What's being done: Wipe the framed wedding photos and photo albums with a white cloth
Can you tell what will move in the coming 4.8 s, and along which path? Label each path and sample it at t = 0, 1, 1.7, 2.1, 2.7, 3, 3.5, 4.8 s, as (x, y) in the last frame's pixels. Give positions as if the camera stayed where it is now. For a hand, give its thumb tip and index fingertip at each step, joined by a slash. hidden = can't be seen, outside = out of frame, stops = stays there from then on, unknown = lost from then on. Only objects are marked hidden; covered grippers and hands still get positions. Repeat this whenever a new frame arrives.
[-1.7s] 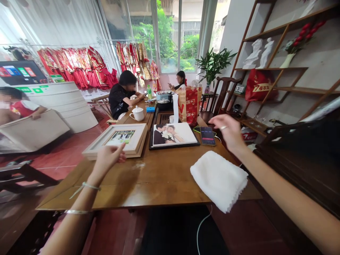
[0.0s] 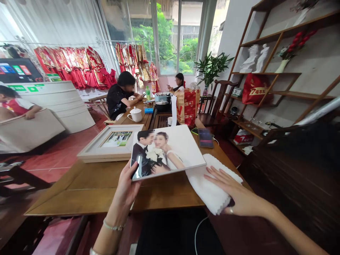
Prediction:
white wedding photo album with couple portrait: (166, 151) (178, 175) (180, 176) (181, 176) (178, 176) stops
folded white cloth: (214, 181) (212, 162) (202, 159) (200, 161) (199, 161) (199, 160) (201, 160) (197, 159)
left hand: (140, 162)/(141, 155) (152, 182)/(151, 172) (154, 182)/(148, 170) (157, 181)/(150, 170) (158, 183)/(150, 174) (158, 182)/(151, 172) (157, 173)/(157, 164) (162, 178)/(162, 164)
right hand: (223, 207)/(207, 174) (219, 159)/(213, 158) (211, 155)/(205, 156) (207, 155)/(201, 157) (204, 155)/(194, 158) (203, 155)/(194, 156) (207, 155)/(203, 153) (200, 166)/(191, 154)

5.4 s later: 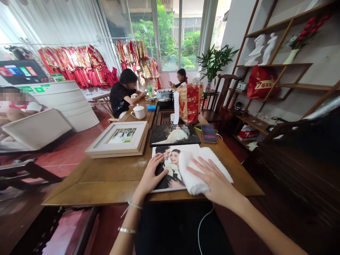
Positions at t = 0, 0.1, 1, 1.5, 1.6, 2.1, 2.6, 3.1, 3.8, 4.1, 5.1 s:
folded white cloth: (204, 169) (209, 184) (204, 188) (187, 149) (189, 161) (193, 162) (184, 190) (174, 146) (204, 151) (202, 189) (201, 174)
left hand: (168, 170)/(167, 157) (168, 170)/(167, 157) (168, 170)/(167, 157) (168, 170)/(168, 157) (167, 168)/(168, 157) (162, 165)/(166, 157) (157, 162)/(162, 157) (164, 169)/(165, 157) unknown
right hand: (206, 187)/(187, 168) (207, 202)/(189, 180) (202, 208)/(183, 184) (183, 163)/(175, 150) (186, 176)/(175, 159) (188, 176)/(179, 158) (186, 213)/(165, 190) (173, 157)/(163, 145) (202, 162)/(191, 148) (207, 210)/(183, 188) (203, 191)/(184, 174)

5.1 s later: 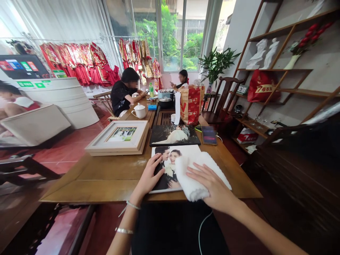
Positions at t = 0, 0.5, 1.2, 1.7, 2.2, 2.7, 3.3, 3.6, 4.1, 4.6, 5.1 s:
folded white cloth: (201, 174) (185, 165) (193, 152) (197, 181) (190, 165) (187, 190) (184, 188) (211, 174) (166, 148) (186, 145) (202, 180)
left hand: (164, 169)/(165, 156) (163, 169)/(165, 156) (164, 169)/(165, 157) (163, 169)/(164, 157) (159, 163)/(164, 157) (155, 160)/(164, 157) (158, 161)/(164, 157) (164, 170)/(165, 159) stops
right hand: (203, 192)/(185, 174) (184, 183)/(170, 163) (187, 168)/(179, 151) (202, 201)/(180, 180) (180, 180)/(175, 160) (192, 220)/(167, 192) (190, 215)/(164, 192) (207, 190)/(189, 171) (163, 155)/(159, 152) (182, 153)/(175, 144) (207, 200)/(184, 180)

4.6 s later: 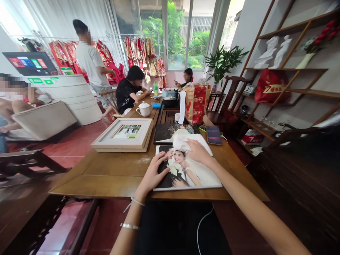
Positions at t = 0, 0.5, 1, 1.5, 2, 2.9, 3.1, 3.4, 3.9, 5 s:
folded white cloth: (192, 145) (208, 180) (198, 146) (207, 181) (196, 148) (193, 151) (187, 158) (196, 183) (182, 176) (169, 144)
left hand: (169, 168)/(170, 157) (169, 168)/(170, 157) (169, 167)/(171, 157) (169, 167)/(171, 157) (169, 166)/(172, 157) (165, 161)/(170, 156) (164, 161)/(170, 156) (164, 160)/(170, 156) (163, 159)/(169, 155) (168, 165)/(170, 156)
right hand: (187, 152)/(180, 143) (213, 201)/(190, 180) (193, 157)/(184, 144) (214, 202)/(188, 180) (188, 160)/(181, 146) (182, 161)/(179, 146) (179, 174)/(171, 156) (202, 209)/(176, 182) (175, 195)/(164, 170) (165, 151)/(159, 147)

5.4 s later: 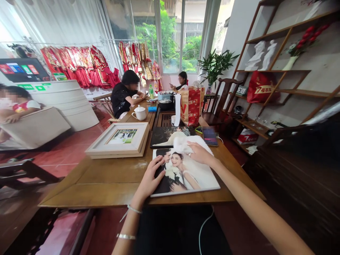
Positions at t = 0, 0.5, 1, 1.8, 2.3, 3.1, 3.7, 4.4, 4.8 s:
folded white cloth: (192, 147) (199, 183) (200, 153) (194, 147) (205, 186) (192, 146) (197, 184) (193, 155) (194, 188)
right hand: (190, 156)/(180, 148) (208, 202)/(182, 185) (198, 165)/(185, 152) (189, 158)/(181, 146) (210, 210)/(184, 185) (190, 157)/(179, 146) (204, 206)/(178, 185) (194, 170)/(178, 156) (203, 212)/(175, 187)

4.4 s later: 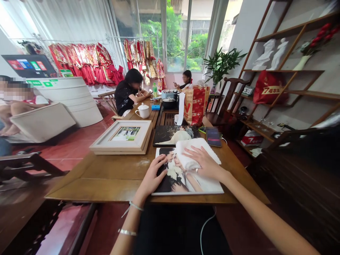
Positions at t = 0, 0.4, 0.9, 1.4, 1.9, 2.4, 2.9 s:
folded white cloth: (197, 154) (197, 187) (196, 152) (196, 184) (183, 184) (211, 173) (171, 146)
left hand: (166, 170)/(169, 159) (167, 170)/(170, 159) (167, 169)/(170, 159) (164, 166)/(169, 159) (163, 163)/(169, 158) (164, 165)/(169, 159) (164, 168)/(169, 159)
right hand: (197, 169)/(182, 155) (206, 213)/(178, 186) (190, 162)/(182, 148) (195, 209)/(176, 180) (171, 205)/(167, 177) (207, 186)/(190, 168) (166, 153)/(162, 151)

